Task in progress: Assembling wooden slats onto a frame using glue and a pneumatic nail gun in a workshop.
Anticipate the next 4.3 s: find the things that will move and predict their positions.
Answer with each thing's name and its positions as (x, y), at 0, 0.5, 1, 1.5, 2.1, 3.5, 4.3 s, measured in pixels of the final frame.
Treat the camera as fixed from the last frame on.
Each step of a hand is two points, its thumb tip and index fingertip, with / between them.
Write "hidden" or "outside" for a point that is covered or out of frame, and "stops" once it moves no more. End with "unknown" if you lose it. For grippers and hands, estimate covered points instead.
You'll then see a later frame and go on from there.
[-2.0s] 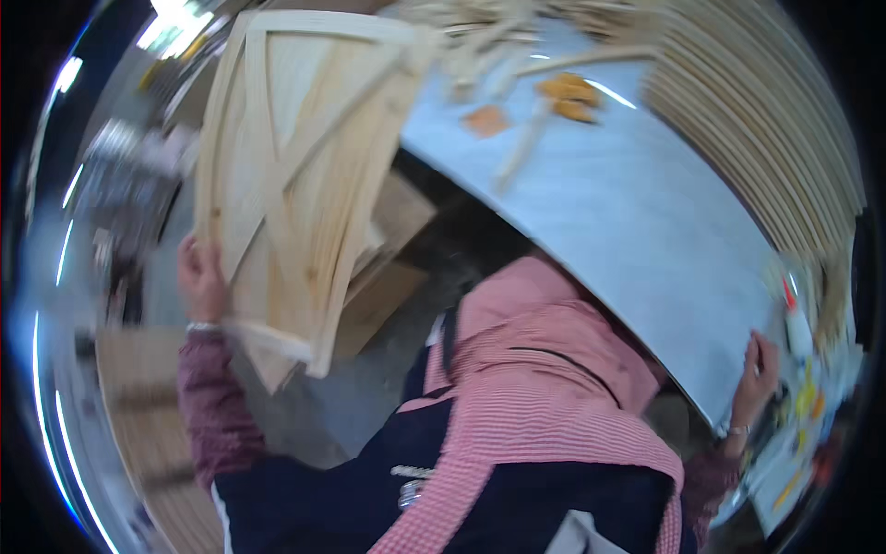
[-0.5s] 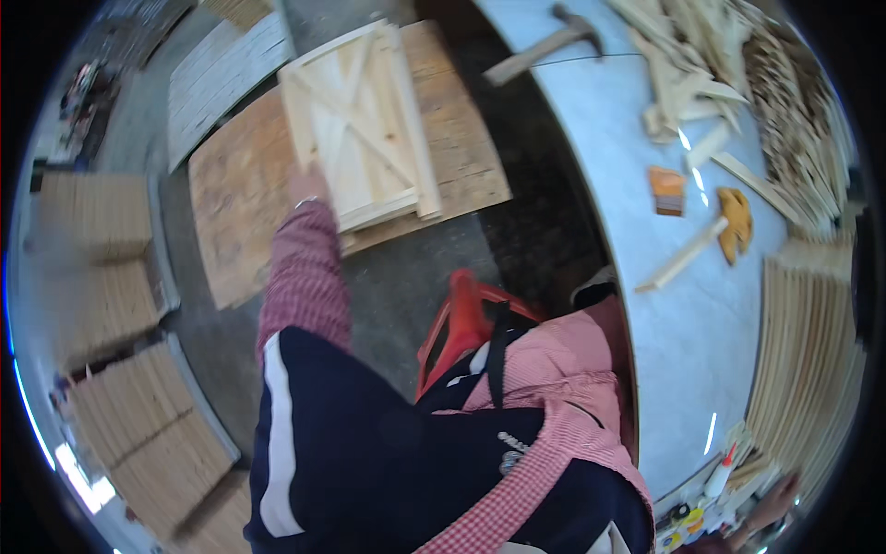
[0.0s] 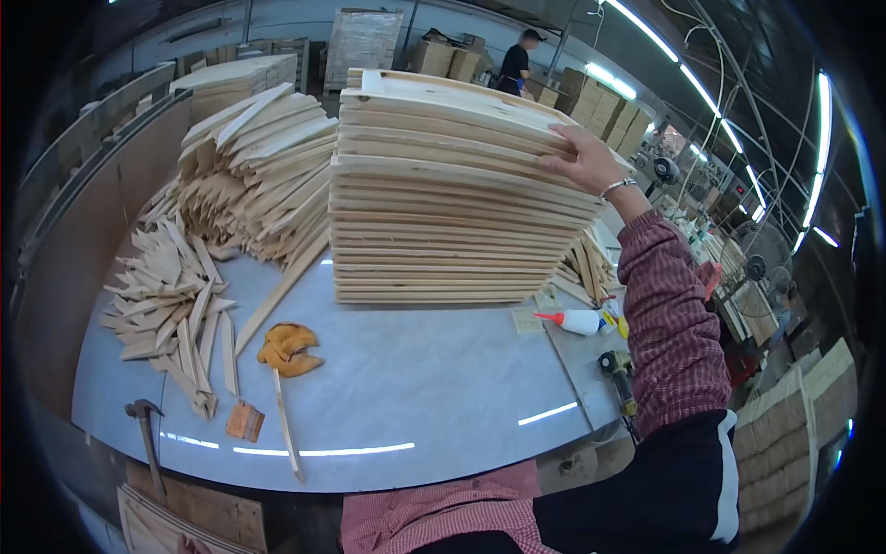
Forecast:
framed knotty pine panel: (464, 100) (584, 159) (466, 436) (462, 421) (458, 416) (450, 415) (450, 415)
white glue bottle with red nozzle: (579, 321) (579, 321) (579, 321) (579, 321) (579, 321) (599, 316) (592, 351)
long pointed wooden slat: (284, 288) (284, 288) (284, 288) (284, 288) (284, 288) (292, 273) (373, 429)
left hand: (187, 533)/(178, 528) (252, 499)/(245, 482) (332, 467)/(335, 455) (354, 465)/(334, 454) (352, 447)/(336, 440) (286, 296)/(277, 289) (356, 453)/(347, 434)
right hand: (547, 158)/(559, 117) (634, 205)/(623, 171) (528, 466)/(504, 455) (557, 432)/(563, 407) (535, 406)/(540, 386) (609, 329)/(610, 303) (594, 364)/(593, 343)

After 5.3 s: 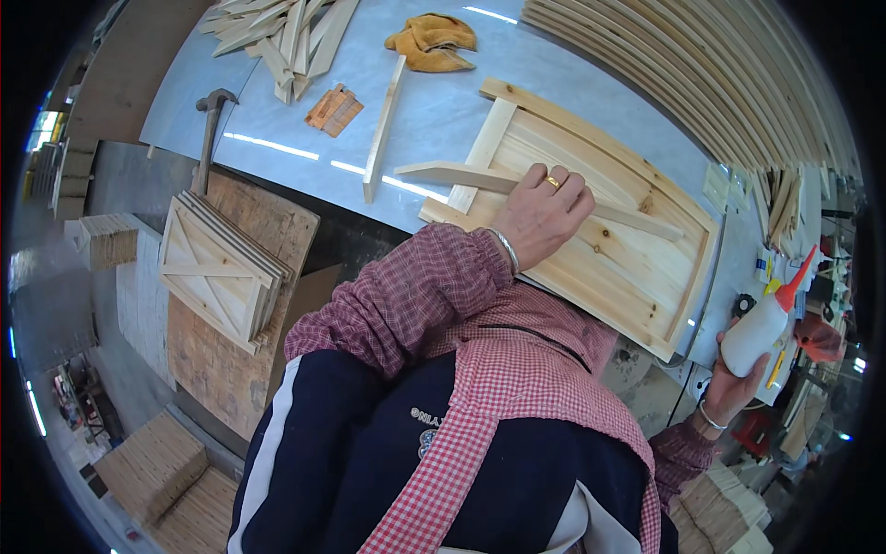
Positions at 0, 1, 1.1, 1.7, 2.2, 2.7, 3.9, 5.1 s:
white glue bottle with red nozzle: (757, 330) (753, 347) (752, 346) (738, 284) (700, 282) (678, 316) (713, 145) (664, 36)
long pointed wooden slat: (547, 193) (565, 216) (574, 215) (449, 79) (486, 117) (481, 117) (491, 138) (428, 119)
left hand: (565, 215)/(577, 190) (536, 228)/(552, 196) (533, 220)/(554, 189) (412, 39)/(447, 46) (456, 34)/(493, 46) (456, 35)/(489, 43) (461, 74)/(507, 65) (401, 102)/(449, 85)
right hand: (767, 355)/(762, 326) (761, 367)/(755, 331) (762, 369)/(756, 332) (761, 306)/(746, 264) (731, 297)/(708, 239) (701, 349)/(732, 255) (706, 168)/(768, 136) (681, 51)/(715, 39)

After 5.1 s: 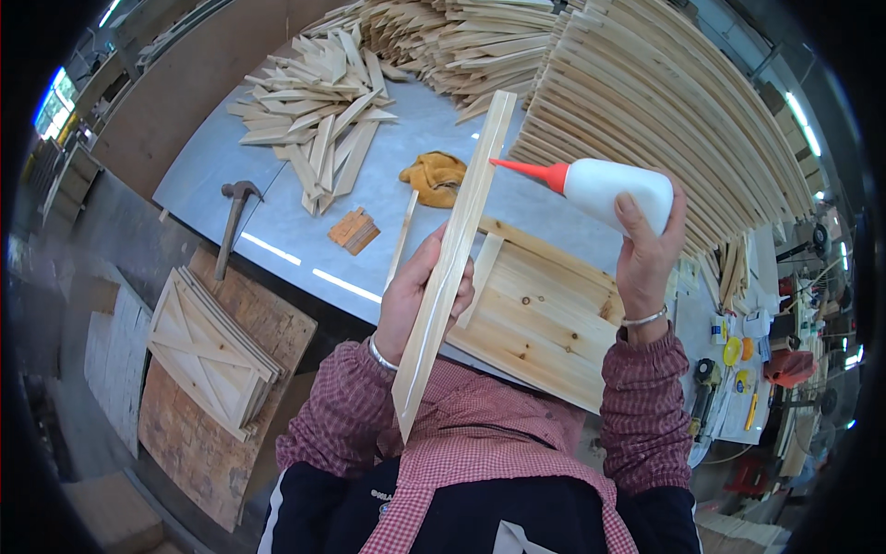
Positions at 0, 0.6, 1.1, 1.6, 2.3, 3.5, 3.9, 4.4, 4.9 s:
white glue bottle with red nozzle: (613, 193) (576, 340) (665, 333) (688, 360) (678, 355) (685, 357) (686, 360) (688, 363) (687, 367)
long pointed wooden slat: (454, 256) (430, 262) (395, 231) (560, 323) (578, 325) (563, 322) stops
short pale pointed wooden slat: (401, 240) (401, 240) (401, 240) (401, 240) (401, 240) (401, 240) (392, 255) (381, 272) (382, 272)
left hand: (432, 240)/(464, 228) (412, 209)/(442, 198) (373, 213)/(388, 192) (524, 330)/(552, 310) (559, 335)/(581, 315) (474, 271)/(467, 243) (450, 238)/(438, 222) (369, 273)/(362, 278) (374, 266)/(366, 252)
right hand: (625, 196)/(652, 174) (585, 373)/(634, 284) (699, 344)/(683, 310) (708, 373)/(697, 353) (697, 366)/(687, 347) (701, 367)/(689, 346) (702, 365)/(689, 347) (702, 367)/(690, 350) (702, 372)/(691, 356)

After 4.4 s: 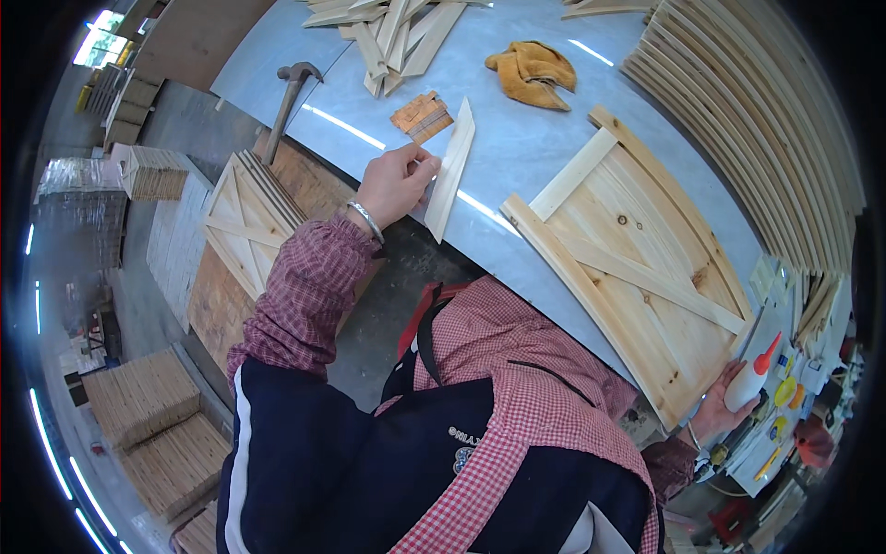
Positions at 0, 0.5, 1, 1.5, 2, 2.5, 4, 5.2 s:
white glue bottle with red nozzle: (746, 384) (743, 388) (735, 403) (734, 402) (735, 404) hidden (733, 407) (714, 426)
short pale pointed wooden slat: (450, 169) (450, 169) (444, 160) (462, 177) (473, 180) stops
short pointed wooden slat: (392, 28) (392, 28) (392, 28) (392, 28) (392, 28) (371, 83) (467, 162) (616, 299)
left hand: (435, 168)/(427, 173) (442, 161)/(433, 143) (441, 124)/(466, 132) (468, 161)/(453, 153) (388, 57)/(370, 68) (382, 114)/(357, 112) (470, 155)/(450, 163) (610, 250)/(640, 244)
right hand: (756, 398)/(754, 370) (753, 403)/(752, 377) (743, 419)/(746, 390) stops

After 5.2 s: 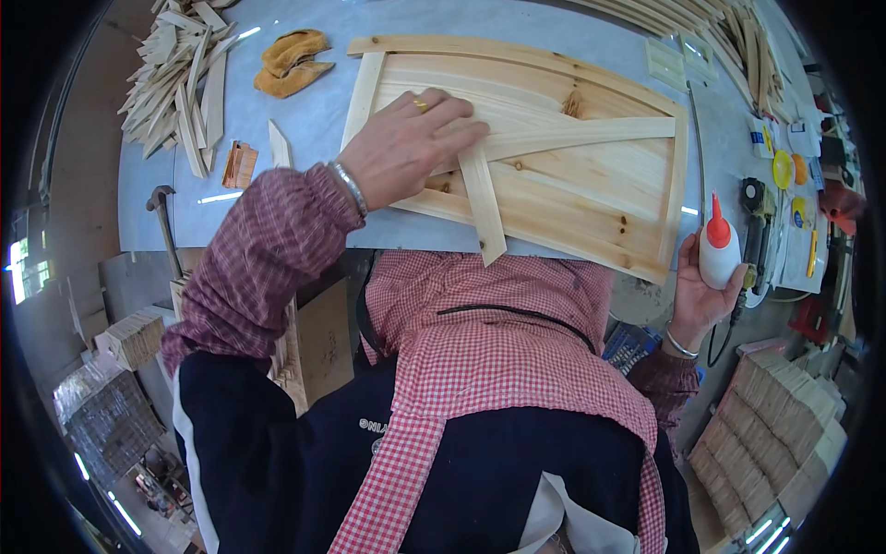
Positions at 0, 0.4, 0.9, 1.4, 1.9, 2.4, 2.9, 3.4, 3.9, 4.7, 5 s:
white glue bottle with red nozzle: (718, 251) (721, 261) (733, 267) (691, 277) (701, 280) (737, 214) (729, 203) (707, 222) (705, 223) (710, 228) (721, 232)
short pointed wooden slat: (478, 191) (500, 169) (509, 115) (548, 126) (562, 134) (591, 171) (646, 202) (624, 217) (622, 212) (610, 202) (619, 204)
left hand: (444, 150)/(464, 123) (451, 158)/(482, 136) (480, 99)/(521, 114) (514, 101)/(559, 124) (532, 107)/(570, 125) (561, 142)/(599, 151) (599, 218)/(622, 188) (585, 212)/(617, 199) (587, 208)/(619, 199) (589, 213)/(622, 198) (595, 206)/(629, 191)
right hand: (746, 269)/(728, 230) (746, 280)/(729, 244) (763, 300)/(771, 247) (716, 308)/(736, 245) (717, 314)/(754, 257) (750, 233)/(787, 214) (758, 218)/(749, 195) (735, 236)/(723, 213) (736, 242)/(720, 211) (739, 244)/(721, 210) unknown

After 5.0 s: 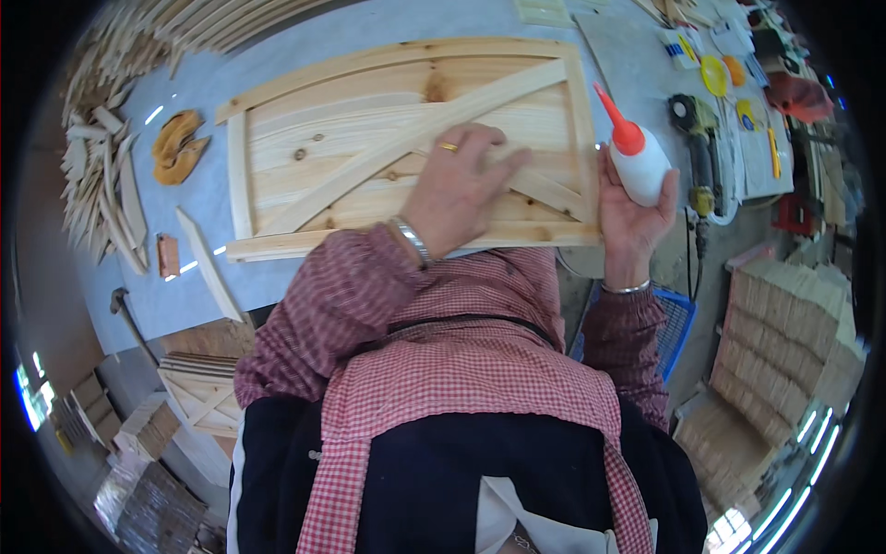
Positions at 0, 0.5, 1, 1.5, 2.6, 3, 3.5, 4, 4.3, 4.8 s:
white glue bottle with red nozzle: (655, 164) (678, 166) (648, 135) (641, 147) (683, 157) (589, 199) (576, 205) (600, 158) (617, 108) (656, 51)
short pointed wooden slat: (509, 177) (491, 172) stops
short pointed wooden slat: (131, 197) (131, 197) (131, 186) (162, 225) (180, 190) (324, 157) (345, 154) (364, 160) (379, 161) (398, 148)
left hand: (492, 186)/(524, 157) (153, 244)/(146, 231) (145, 193)/(138, 198) (167, 223)/(162, 217) (175, 172)/(187, 141) (295, 116)/(328, 86) (314, 113)/(350, 74) (333, 114)/(375, 72) (345, 119)/(393, 81) (373, 140)/(394, 111)

